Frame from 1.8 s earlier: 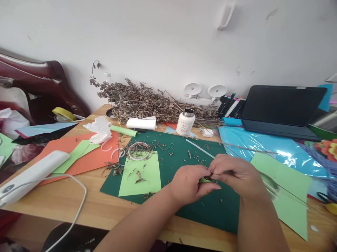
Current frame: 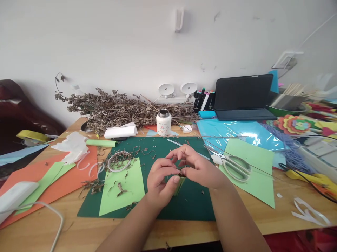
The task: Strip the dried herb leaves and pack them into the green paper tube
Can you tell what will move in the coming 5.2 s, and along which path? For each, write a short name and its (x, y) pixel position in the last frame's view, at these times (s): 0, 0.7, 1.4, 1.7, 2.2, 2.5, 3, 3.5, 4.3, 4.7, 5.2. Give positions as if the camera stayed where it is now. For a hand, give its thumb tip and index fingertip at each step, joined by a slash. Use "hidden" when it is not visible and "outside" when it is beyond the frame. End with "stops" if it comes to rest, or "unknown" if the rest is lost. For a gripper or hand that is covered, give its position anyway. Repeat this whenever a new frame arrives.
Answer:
green paper tube stuffed with herbs: (179, 184) (179, 184) (177, 184) (176, 185) (175, 187) (173, 187) (174, 190) (174, 188) (178, 186) (176, 185) (175, 184)
left hand: (177, 178)/(181, 174) (176, 170)/(180, 171) (177, 179)/(180, 178) (176, 173)/(173, 171) (180, 172)/(174, 176) (181, 178)/(176, 178) (184, 183)/(179, 179) (185, 182)/(180, 181) (182, 177)/(181, 178) (183, 186)/(184, 181) (178, 171)/(176, 169)
right hand: (185, 171)/(181, 162) (184, 171)/(178, 160) (179, 170)/(175, 162) (174, 169)/(172, 161) (174, 172)/(172, 161) (175, 171)/(180, 168) (177, 174)/(181, 165) (181, 175)/(182, 165) (183, 180)/(178, 159) (181, 179)/(176, 154) (186, 160)/(180, 147)

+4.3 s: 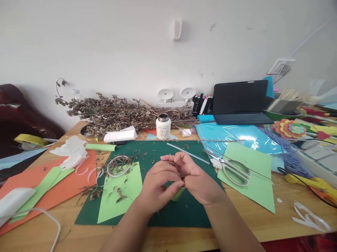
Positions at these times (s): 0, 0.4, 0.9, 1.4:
left hand: (183, 183)/(182, 184) (184, 192)/(185, 187) (179, 177)/(177, 175) (180, 183)/(186, 178)
right hand: (184, 186)/(179, 165) (182, 185)/(177, 160) (186, 165)/(181, 152) (194, 150)/(193, 143)

